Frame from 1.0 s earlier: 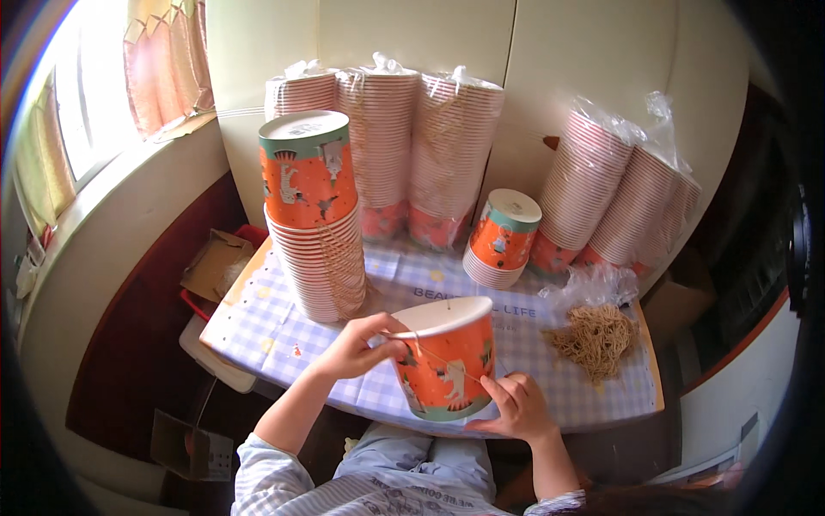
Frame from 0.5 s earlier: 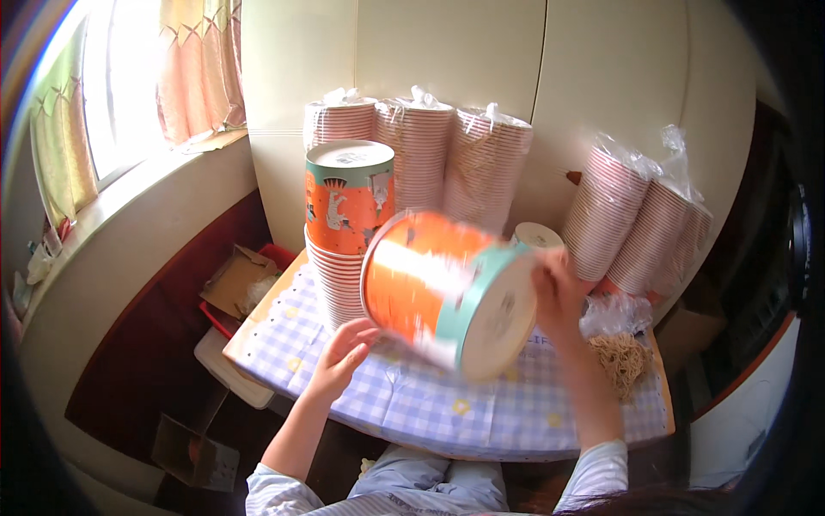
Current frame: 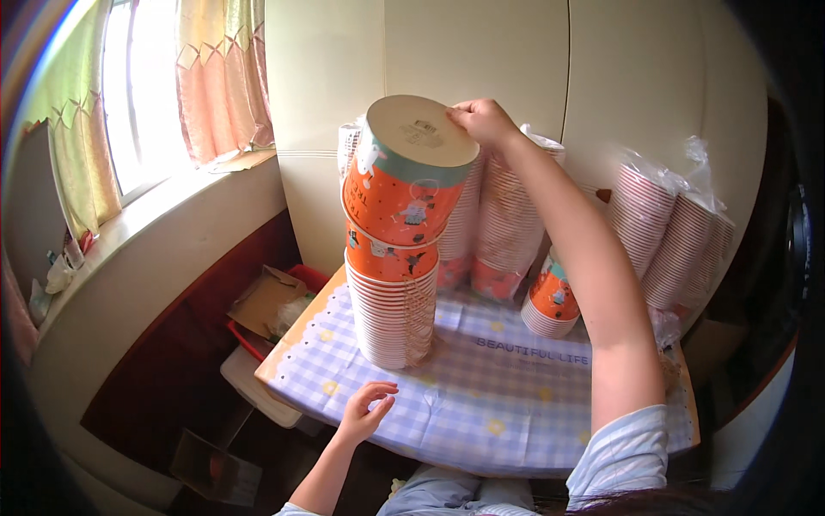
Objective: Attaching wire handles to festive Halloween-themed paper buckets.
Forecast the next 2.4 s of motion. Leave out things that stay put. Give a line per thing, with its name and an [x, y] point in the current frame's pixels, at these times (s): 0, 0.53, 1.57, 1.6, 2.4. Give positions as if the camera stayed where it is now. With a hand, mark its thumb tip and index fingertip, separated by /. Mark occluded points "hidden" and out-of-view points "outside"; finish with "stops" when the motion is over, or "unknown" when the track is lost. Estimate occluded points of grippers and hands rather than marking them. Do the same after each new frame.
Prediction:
orange Halloween paper bucket: [407, 172] [388, 210] [394, 219] [393, 219] [385, 218]
left hand: [392, 400]/[395, 391] [380, 327]/[363, 291] [386, 298]/[365, 251] [386, 298]/[365, 252] [449, 389]/[445, 367]
right hand: [443, 108]/[441, 116] [421, 155]/[419, 155] [422, 162]/[422, 175] [422, 161]/[422, 175] [560, 292]/[565, 278]

